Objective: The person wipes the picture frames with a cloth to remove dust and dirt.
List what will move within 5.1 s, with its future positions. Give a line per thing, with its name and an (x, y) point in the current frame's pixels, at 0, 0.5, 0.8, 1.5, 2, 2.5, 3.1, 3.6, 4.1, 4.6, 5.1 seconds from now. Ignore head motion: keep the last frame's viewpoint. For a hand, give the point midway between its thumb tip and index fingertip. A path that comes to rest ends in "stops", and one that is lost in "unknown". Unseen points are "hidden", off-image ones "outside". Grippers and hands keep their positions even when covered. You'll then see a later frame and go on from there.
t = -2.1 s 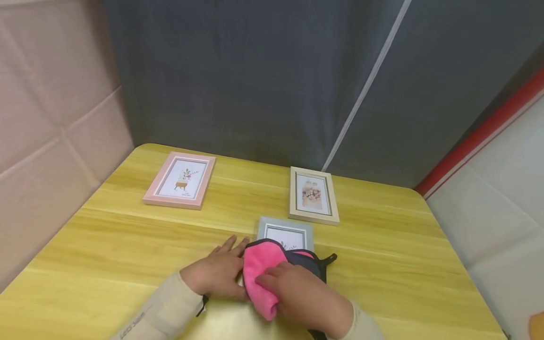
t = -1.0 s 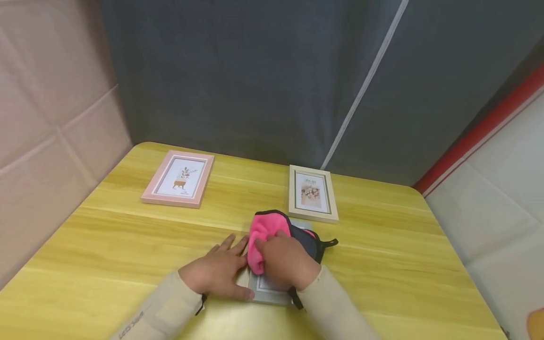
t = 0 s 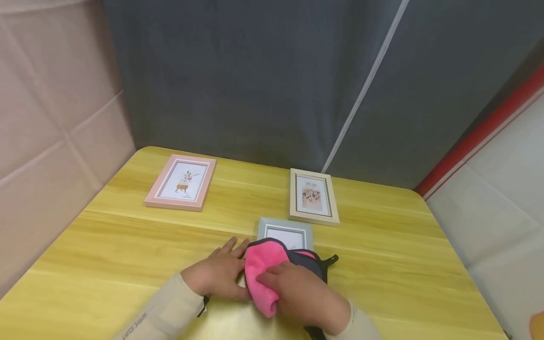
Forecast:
pink and dark gray cleaning cloth: (280, 268) (281, 268) (283, 250) (282, 235) (286, 269) (283, 276) (302, 274) (290, 265) (287, 274) (302, 274) (284, 272)
left hand: (255, 281) (257, 281) (255, 280) (254, 277) (246, 246) (260, 239) stops
right hand: (261, 294) (257, 296) (259, 267) (263, 247) (276, 286) (263, 305) (296, 308) (281, 287) (273, 302) (297, 309) (271, 296)

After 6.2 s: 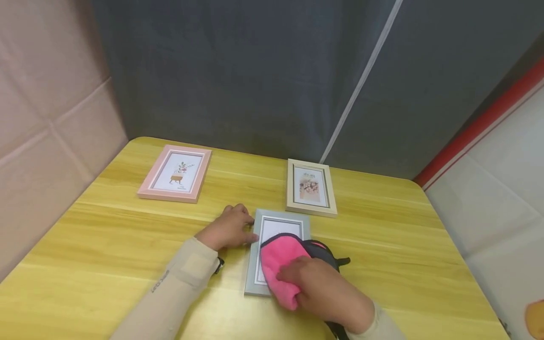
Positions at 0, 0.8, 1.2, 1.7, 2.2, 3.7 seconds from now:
pink and dark gray cleaning cloth: (296, 263) (289, 269) (299, 267) (280, 267) (298, 269) hidden
right hand: (285, 291) (283, 303) (295, 299) (266, 295) (295, 304) unknown

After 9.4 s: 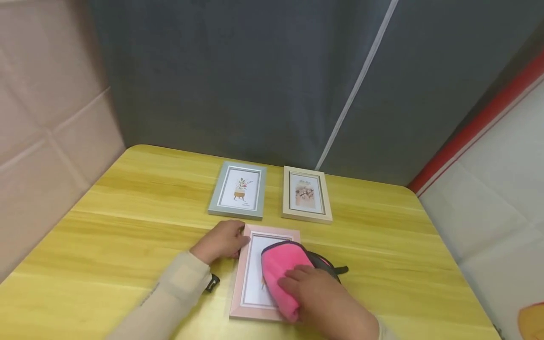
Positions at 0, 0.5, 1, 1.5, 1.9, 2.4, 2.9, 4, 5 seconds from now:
pink and dark gray cleaning cloth: (295, 271) (294, 277) (296, 249) (294, 254) (289, 281) (292, 293) (294, 270) (294, 252) (297, 247)
left hand: (247, 241) (246, 243) (245, 243) (245, 242) (245, 242) (246, 243) (246, 243) (245, 243) (244, 255)
right hand: (283, 304) (281, 315) (281, 270) (285, 276) (281, 321) (277, 332) (284, 300) (289, 270) (287, 266)

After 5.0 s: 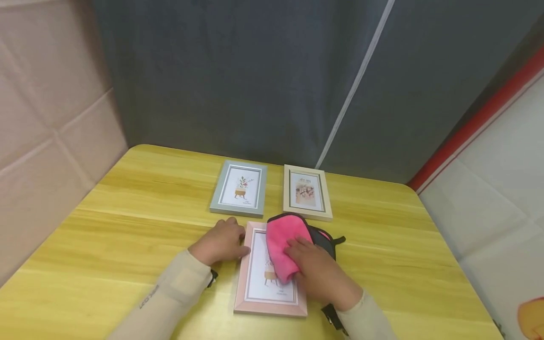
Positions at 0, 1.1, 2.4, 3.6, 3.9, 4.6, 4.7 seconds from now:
pink and dark gray cleaning cloth: (297, 244) (294, 276) (294, 247) (293, 265) (294, 251) (295, 246) (296, 242)
left hand: (244, 252) (245, 251) (246, 251) (245, 250) (244, 250) (244, 261) (244, 270)
right hand: (287, 263) (291, 309) (284, 268) (287, 291) (282, 273) (288, 264) (294, 260)

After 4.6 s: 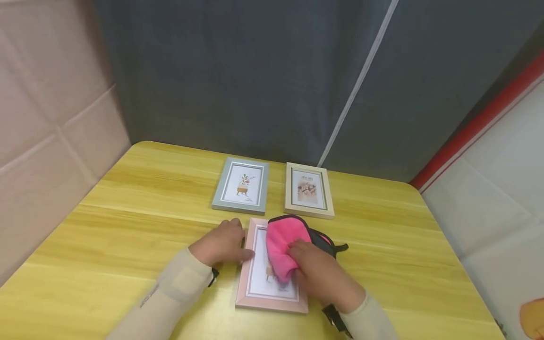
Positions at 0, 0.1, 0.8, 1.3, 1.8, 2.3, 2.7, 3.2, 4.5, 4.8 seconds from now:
pink and dark gray cleaning cloth: (297, 244) (298, 240) (308, 233) (283, 233) (305, 234) (308, 234) (291, 234) (285, 232) (302, 234) (283, 233)
left hand: (246, 258) (245, 267) (244, 276) stops
right hand: (290, 262) (295, 258) (294, 252) (269, 252) (301, 251) (292, 253) (273, 256) (276, 254) (284, 254) (269, 256)

